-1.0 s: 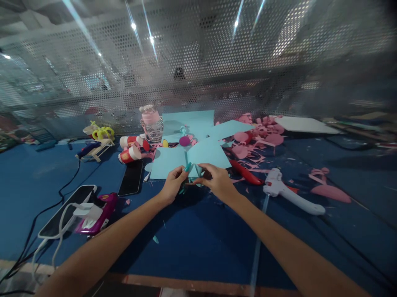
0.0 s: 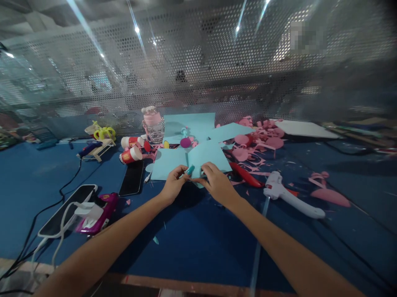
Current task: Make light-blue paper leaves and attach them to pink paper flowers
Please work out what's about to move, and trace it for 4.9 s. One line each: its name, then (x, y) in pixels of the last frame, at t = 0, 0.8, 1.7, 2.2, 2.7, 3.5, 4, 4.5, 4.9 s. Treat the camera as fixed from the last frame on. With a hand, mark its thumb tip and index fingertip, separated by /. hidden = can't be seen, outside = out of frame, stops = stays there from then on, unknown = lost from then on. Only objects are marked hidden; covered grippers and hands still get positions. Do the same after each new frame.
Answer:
left hand: (192, 173)/(190, 173) (190, 171)/(191, 175) (193, 187)/(194, 166) (192, 182)/(190, 165) (193, 180)/(191, 162) (197, 180)/(193, 170) (198, 180)/(193, 180) (195, 176)/(191, 180) (193, 170)/(192, 178)
right hand: (195, 176)/(197, 172) (191, 176)/(196, 181) (196, 173)/(201, 179) (198, 170)/(202, 177) (198, 170)/(203, 177) (197, 172)/(203, 182) stops

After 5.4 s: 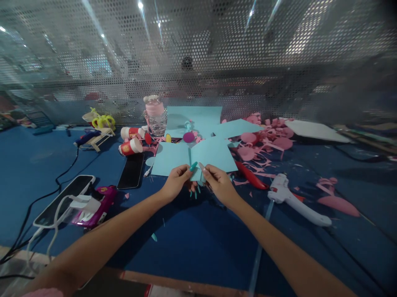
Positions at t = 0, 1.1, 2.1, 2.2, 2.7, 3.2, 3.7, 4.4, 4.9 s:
small folded light-blue paper piece: (197, 174) (199, 179) (200, 181) (200, 180) (199, 181) (200, 182) (195, 173) stops
left hand: (196, 169)/(193, 176) (195, 180)/(193, 182) (200, 179)/(200, 178) (201, 180)/(200, 178) (201, 181)/(196, 180) (200, 180)/(196, 180) (197, 173)/(193, 169) (195, 169)/(195, 168) (189, 173)/(191, 177)
right hand: (202, 168)/(208, 180) (199, 170)/(203, 181) (199, 176)/(204, 185) (200, 177)/(205, 185) (200, 173)/(206, 185) (207, 168)/(213, 180) (212, 163)/(207, 163) (201, 168)/(202, 180) (203, 166)/(202, 178)

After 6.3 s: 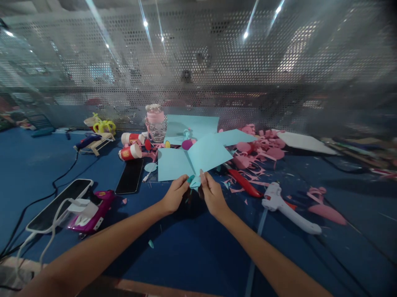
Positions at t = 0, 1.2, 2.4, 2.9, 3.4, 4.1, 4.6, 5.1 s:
left hand: (192, 179)/(189, 187) (190, 178)/(190, 187) (196, 181)/(193, 182) (197, 187)/(193, 185) (197, 181)/(195, 177) (201, 190)/(197, 177) (198, 182)/(197, 175) (194, 176)/(191, 181)
right hand: (200, 176)/(201, 186) (201, 175)/(206, 187) (206, 172)/(210, 185) (201, 175)/(208, 185) (201, 178)/(203, 187) stops

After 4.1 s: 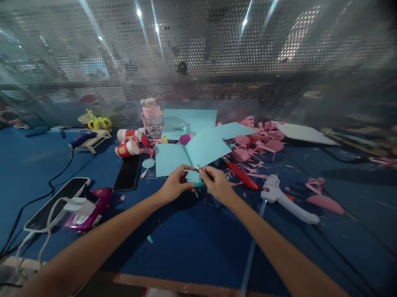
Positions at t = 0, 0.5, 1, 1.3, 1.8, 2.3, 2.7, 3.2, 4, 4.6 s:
left hand: (199, 184)/(195, 171) (196, 176)/(195, 170) (192, 171)/(189, 176) (189, 169)/(187, 177) (189, 170)/(187, 182) (189, 169)/(186, 180) (188, 175)/(185, 183) stops
right hand: (199, 170)/(204, 181) (199, 167)/(204, 180) (197, 168)/(203, 182) (201, 166)/(205, 180) (196, 169)/(200, 182) (197, 169)/(201, 180) (199, 165)/(201, 177) (198, 169)/(199, 181) (197, 170)/(196, 180) (196, 170)/(194, 182)

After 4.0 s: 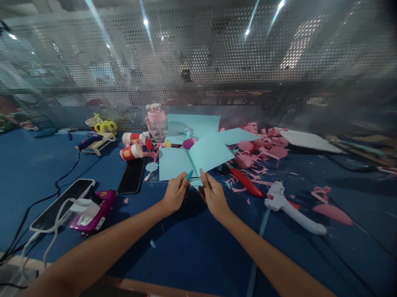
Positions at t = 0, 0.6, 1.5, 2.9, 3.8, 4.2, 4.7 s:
small folded light-blue paper piece: (195, 181) (195, 181) (195, 181) (193, 183) (199, 182) (183, 172) (181, 165)
left hand: (189, 177)/(187, 187) (189, 178)/(188, 187) (188, 180)/(187, 189) (189, 181)/(188, 188) (197, 190)/(198, 172) (191, 179)/(187, 160) (184, 171)/(184, 160)
right hand: (201, 175)/(199, 185) (200, 175)/(198, 187) (200, 178)/(201, 189) (197, 178)/(197, 189) (202, 180)/(200, 185) (221, 166)/(211, 172) (215, 166)/(206, 177)

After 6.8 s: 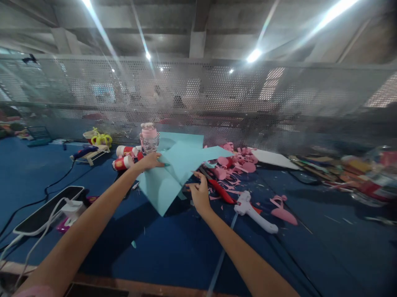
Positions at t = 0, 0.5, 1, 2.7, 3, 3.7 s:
creased light-blue paper sheet: (172, 172) (159, 164) (157, 167) (185, 150) stops
long light-blue paper offcut: (216, 153) (216, 153) (206, 153) (155, 186) (163, 199) (160, 212)
left hand: (166, 166)/(164, 162) (153, 151)/(153, 147) (152, 156)/(157, 147) (163, 170)/(161, 169) (167, 186)/(167, 179) (167, 196)/(171, 189)
right hand: (192, 185)/(194, 173) (200, 166)/(202, 164) (212, 154)/(223, 149) (186, 180)/(187, 175) (191, 181)/(192, 174) (172, 171)/(171, 157)

